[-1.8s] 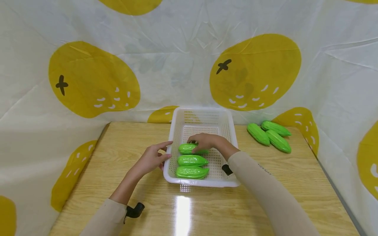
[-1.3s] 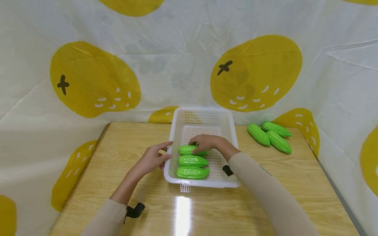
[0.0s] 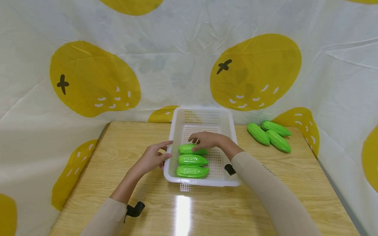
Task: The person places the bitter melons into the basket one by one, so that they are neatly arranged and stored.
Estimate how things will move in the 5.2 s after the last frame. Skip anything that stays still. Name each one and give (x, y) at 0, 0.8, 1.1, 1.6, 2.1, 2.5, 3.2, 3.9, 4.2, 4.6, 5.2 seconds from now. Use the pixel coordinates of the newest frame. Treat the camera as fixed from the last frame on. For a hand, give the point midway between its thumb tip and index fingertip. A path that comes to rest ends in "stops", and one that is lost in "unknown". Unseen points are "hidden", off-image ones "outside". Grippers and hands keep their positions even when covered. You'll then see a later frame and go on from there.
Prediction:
green bitter melon: (258, 134) (258, 134) (258, 134) (258, 134) (258, 134) (258, 134) (257, 133) (255, 134) (255, 135) (255, 135) (256, 126)
right hand: (194, 147) (204, 128) (215, 118) (241, 108) (256, 115) (259, 125) (258, 129) (259, 132) (259, 133) (259, 133) (260, 123)

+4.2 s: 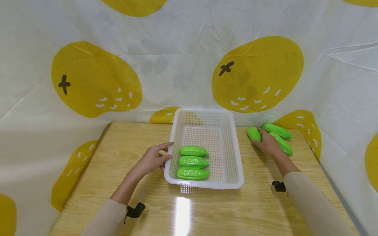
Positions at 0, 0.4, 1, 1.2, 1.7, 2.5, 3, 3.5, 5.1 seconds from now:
green bitter melon: (256, 136) (257, 136) (258, 127) (255, 124) (242, 117) (222, 112) (206, 117) (195, 125) (194, 141)
right hand: (260, 135) (260, 135) (262, 125) (259, 121) (246, 117) (226, 113) (210, 119) (199, 126) (197, 143)

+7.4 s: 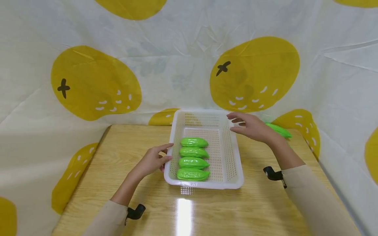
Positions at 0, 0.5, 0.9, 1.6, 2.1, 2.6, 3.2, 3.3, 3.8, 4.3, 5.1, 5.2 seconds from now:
green bitter melon: hidden (276, 140) (276, 140) (277, 140) (276, 140) (276, 141) (276, 138) (275, 137) (264, 129) (246, 122) (219, 115) (216, 114)
right hand: (233, 123) (264, 130) (278, 134) (282, 140) (282, 141) (282, 141) (282, 140) (281, 138) (268, 129) (251, 123) (224, 116) (220, 116)

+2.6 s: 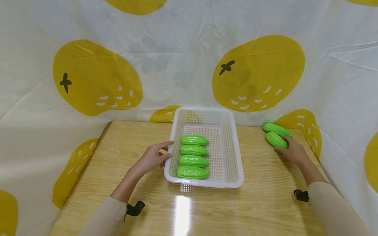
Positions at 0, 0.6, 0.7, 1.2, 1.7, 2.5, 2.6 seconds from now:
green bitter melon: (278, 141) (278, 139) (277, 137) (266, 129) (248, 121) (221, 114) (217, 113)
right hand: (284, 141) (283, 140) (283, 139) (270, 129) (252, 122) (225, 115) (222, 114)

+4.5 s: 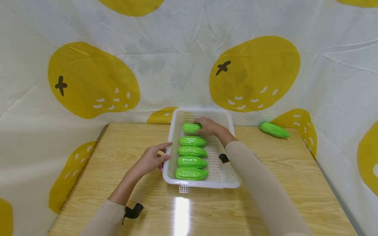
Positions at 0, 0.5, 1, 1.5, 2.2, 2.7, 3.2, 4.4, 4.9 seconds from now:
right hand: (197, 129) (196, 131) (195, 130) (195, 130) (195, 130) (195, 131) (196, 128) (215, 108) (251, 108)

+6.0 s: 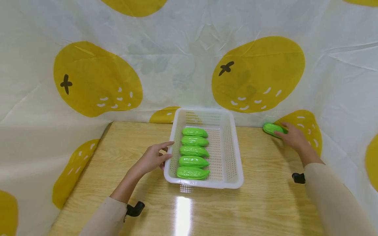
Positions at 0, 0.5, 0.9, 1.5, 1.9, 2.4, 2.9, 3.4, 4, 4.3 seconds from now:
green bitter melon: (276, 130) (275, 130) (273, 131) (274, 132) (277, 134) (272, 132) (258, 127) (243, 121) (222, 115) (214, 113)
right hand: (283, 127) (281, 129) (279, 132) (280, 133) (283, 134) (277, 133) (262, 128) (247, 123) (226, 115) (219, 113)

